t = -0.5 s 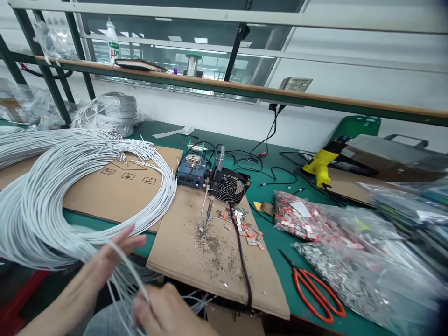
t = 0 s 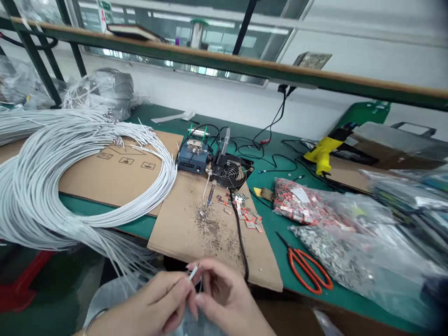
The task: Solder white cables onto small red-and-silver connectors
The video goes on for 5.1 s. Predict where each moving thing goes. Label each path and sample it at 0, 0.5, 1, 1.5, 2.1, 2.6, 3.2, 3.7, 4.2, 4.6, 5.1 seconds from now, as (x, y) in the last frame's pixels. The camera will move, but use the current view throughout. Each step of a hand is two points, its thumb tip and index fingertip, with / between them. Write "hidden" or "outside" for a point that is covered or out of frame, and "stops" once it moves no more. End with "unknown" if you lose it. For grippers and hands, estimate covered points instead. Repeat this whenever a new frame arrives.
white cable: (193, 272) (201, 296) (197, 288) (199, 289) (195, 275) (200, 285) (199, 280) (198, 274) (199, 276) (187, 264) (163, 247)
left hand: (191, 279)/(188, 314) (203, 299)/(194, 316) (201, 290)/(199, 315) (194, 292)/(199, 301) (203, 277)/(195, 288) (197, 288)/(206, 293) (197, 284)/(201, 293) (205, 276)/(196, 285) (203, 282)/(198, 292) (191, 262)/(186, 271) (190, 223)/(184, 231)
right hand: (191, 290)/(187, 271) (202, 293)/(208, 303) (205, 284)/(200, 281) (207, 289)/(200, 297) (202, 286)/(197, 282) (201, 285)/(205, 296) (204, 277)/(204, 285) (219, 261)/(221, 277) (200, 272)/(204, 282) (220, 249)/(215, 238) (227, 210)/(229, 213)

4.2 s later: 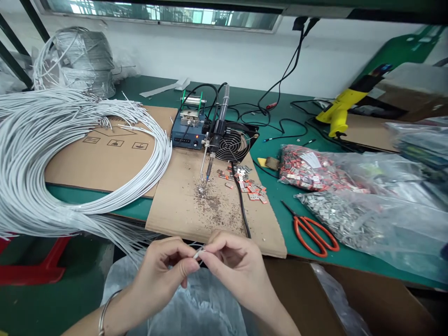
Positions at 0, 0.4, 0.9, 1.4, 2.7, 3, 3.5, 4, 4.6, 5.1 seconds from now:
white cable: (197, 254) (185, 243) (157, 230) (154, 216) (161, 208) stops
small red-and-silver connector: hidden hidden (229, 177) (217, 186) (211, 184) stops
left hand: (202, 260)/(198, 269) (189, 242)/(185, 250) (185, 203)/(180, 210) (202, 188)/(201, 191) (204, 185)/(207, 191) stops
right hand: (199, 250)/(203, 259) (220, 225)/(215, 215) (228, 184)/(230, 187) (215, 181)/(218, 187) (208, 185)/(210, 187) stops

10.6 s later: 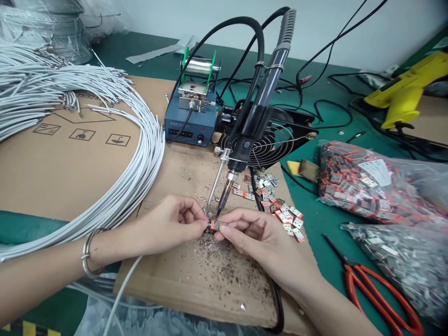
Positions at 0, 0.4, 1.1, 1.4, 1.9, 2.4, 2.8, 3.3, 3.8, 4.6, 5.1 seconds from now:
white cable: (127, 278) (129, 277) (130, 276) (131, 276) (131, 277) (132, 276) (132, 277) (132, 278) (133, 276) (130, 280) outside
small red-and-silver connector: (218, 225) (219, 225) (219, 226) (221, 228) (220, 228) (219, 226) (220, 227) (220, 226) (221, 227) (216, 228) (236, 304)
left hand: (210, 228)/(205, 227) (211, 226)/(206, 229) (210, 226)/(206, 231) (211, 226)/(207, 231) (210, 228)/(207, 233) (209, 227)/(208, 232) (211, 226)/(208, 233) (210, 226)/(209, 233) (213, 224)/(210, 231) (210, 227)/(207, 233) (223, 323)/(219, 322)
right hand: (216, 227)/(215, 223) (217, 229)/(216, 226) (218, 229)/(214, 226) (218, 229)/(216, 226) (218, 229)/(216, 225) (218, 229)/(216, 226) (219, 230)/(217, 225) (217, 230)/(217, 225) (219, 230)/(217, 225) (215, 231)/(212, 227) (236, 311)/(233, 302)

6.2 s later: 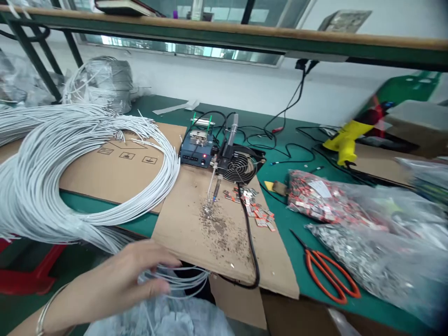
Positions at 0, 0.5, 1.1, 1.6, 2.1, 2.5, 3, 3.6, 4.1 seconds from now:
white cable: hidden hidden (228, 273) (222, 291) (217, 289) (216, 290) (214, 286) (210, 267) (211, 288)
left hand: (164, 280)/(177, 263) (134, 207)/(137, 204) (229, 275)/(225, 293) (221, 294)/(215, 303) (215, 287)/(214, 303) (217, 287)/(208, 303) (211, 284)/(210, 298) (218, 276)/(204, 293) (209, 282)/(201, 306)

